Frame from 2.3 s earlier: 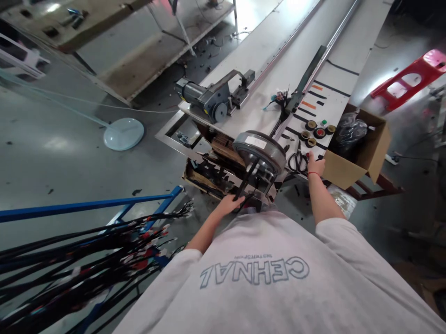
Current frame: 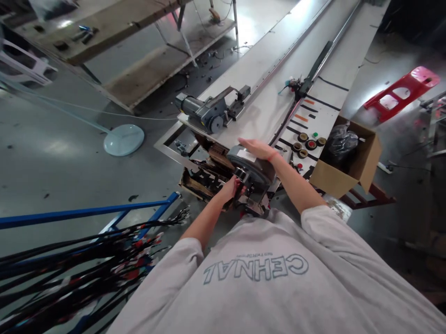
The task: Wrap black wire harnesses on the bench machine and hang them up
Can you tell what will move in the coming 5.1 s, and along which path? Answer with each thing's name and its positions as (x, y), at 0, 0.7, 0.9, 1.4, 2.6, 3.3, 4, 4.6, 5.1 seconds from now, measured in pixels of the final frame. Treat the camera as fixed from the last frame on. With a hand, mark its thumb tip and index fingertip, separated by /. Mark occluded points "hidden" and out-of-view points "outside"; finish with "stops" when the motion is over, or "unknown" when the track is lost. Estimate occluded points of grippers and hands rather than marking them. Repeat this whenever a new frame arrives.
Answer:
black wire harness: hidden (266, 143) (266, 141) (274, 139) (275, 140) (273, 138) (268, 136) (272, 136) (272, 135)
black scissors: hidden (276, 213) (247, 188) (291, 182) (288, 172) stops
right hand: (240, 143)/(245, 154) (271, 207)/(264, 211) (240, 180)/(237, 204) (285, 186)/(289, 193) (305, 141)/(312, 136) (299, 140)/(303, 132) (242, 183)/(240, 177) (235, 184)/(227, 172) (304, 166)/(308, 172)

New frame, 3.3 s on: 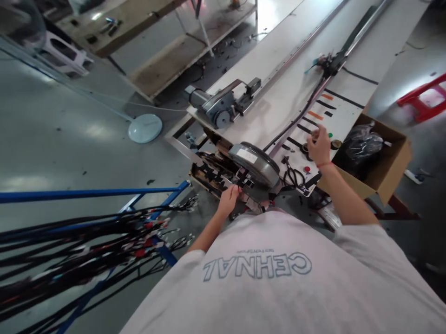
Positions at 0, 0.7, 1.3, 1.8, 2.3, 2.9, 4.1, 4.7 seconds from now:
black wire harness: (279, 137) (273, 136) (277, 136) (279, 134) (280, 133) (277, 131) (285, 129) (288, 128)
left hand: (238, 186)/(240, 193) (234, 181)/(238, 186) (240, 189)/(240, 187) (238, 193)/(238, 197) (236, 196)/(234, 198) (219, 214)/(221, 217) (241, 195)/(242, 199) (218, 221)/(217, 227)
right hand: (309, 141)/(314, 132) (242, 182)/(241, 176) (234, 183)/(227, 171) (312, 169)/(317, 176) stops

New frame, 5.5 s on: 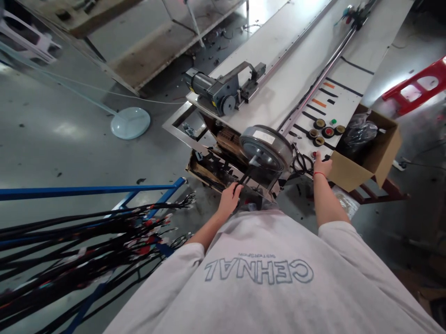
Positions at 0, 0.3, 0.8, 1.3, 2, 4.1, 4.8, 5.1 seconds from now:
black wire harness: (298, 108) (302, 103) (301, 101) (304, 94) (306, 93) hidden (308, 93) (308, 90)
black scissors: (301, 161) (301, 161) (301, 161) (301, 161) (301, 161) (301, 161) (261, 180) (271, 191)
left hand: (240, 186)/(243, 188) (248, 177)/(248, 182) (251, 178)/(250, 186) (248, 178)/(248, 186) (244, 182)/(244, 189) unknown
right hand: (317, 152)/(323, 160) (317, 152)/(324, 160) (317, 151)/(324, 160) (316, 151)/(324, 160) (316, 152)/(324, 160) (292, 151)/(286, 155) (259, 166)/(249, 193) (263, 178)/(267, 196)

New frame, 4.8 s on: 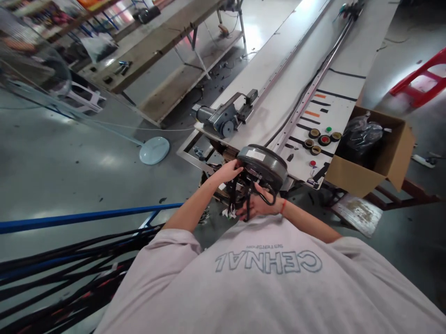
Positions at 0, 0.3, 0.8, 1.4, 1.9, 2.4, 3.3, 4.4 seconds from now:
black wire harness: (296, 107) (295, 106) (294, 106) (293, 105) (290, 104) (288, 101) (288, 107) (281, 115)
black scissors: (256, 194) (269, 204) (297, 216) (310, 196) (303, 180) (295, 168) (296, 159) (296, 159)
left hand: (243, 168)/(242, 167) (244, 174)/(244, 172) (256, 180)/(250, 177) (245, 176)/(249, 182) (243, 197)/(248, 209) (220, 175)/(222, 176) (241, 185)/(245, 186) (248, 202)/(249, 202)
right hand: (254, 181)/(247, 207) (260, 192)/(266, 208) (289, 213)/(297, 230) (303, 194)/(305, 209) (296, 179)/(299, 193) (289, 166)/(296, 175) (244, 171)/(248, 179) (237, 196)/(248, 207)

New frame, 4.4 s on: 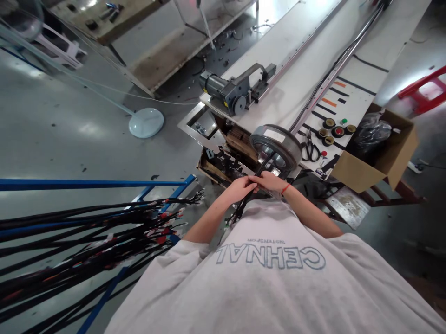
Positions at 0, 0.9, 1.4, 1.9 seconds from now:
black wire harness: (314, 95) (327, 91) (319, 95) (321, 95)
left hand: (259, 185)/(258, 185) (258, 170)/(256, 181) (257, 177)/(258, 179) (257, 179)/(257, 177)
right hand: (248, 178)/(257, 190) (279, 191)/(283, 199) (285, 192)/(291, 199) (239, 169)/(231, 151)

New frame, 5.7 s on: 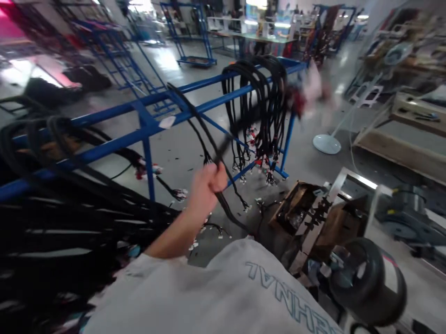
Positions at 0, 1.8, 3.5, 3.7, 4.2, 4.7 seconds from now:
black wire harness: (222, 158) (208, 82) hidden hidden hidden hidden
black wire harness: hidden hidden (285, 210) (320, 218) (292, 238) (319, 238)
left hand: (210, 160)/(216, 173) (200, 139)/(207, 134) (292, 196)/(288, 204) (337, 228)/(319, 228) (275, 241)/(265, 231) (311, 233)/(301, 229)

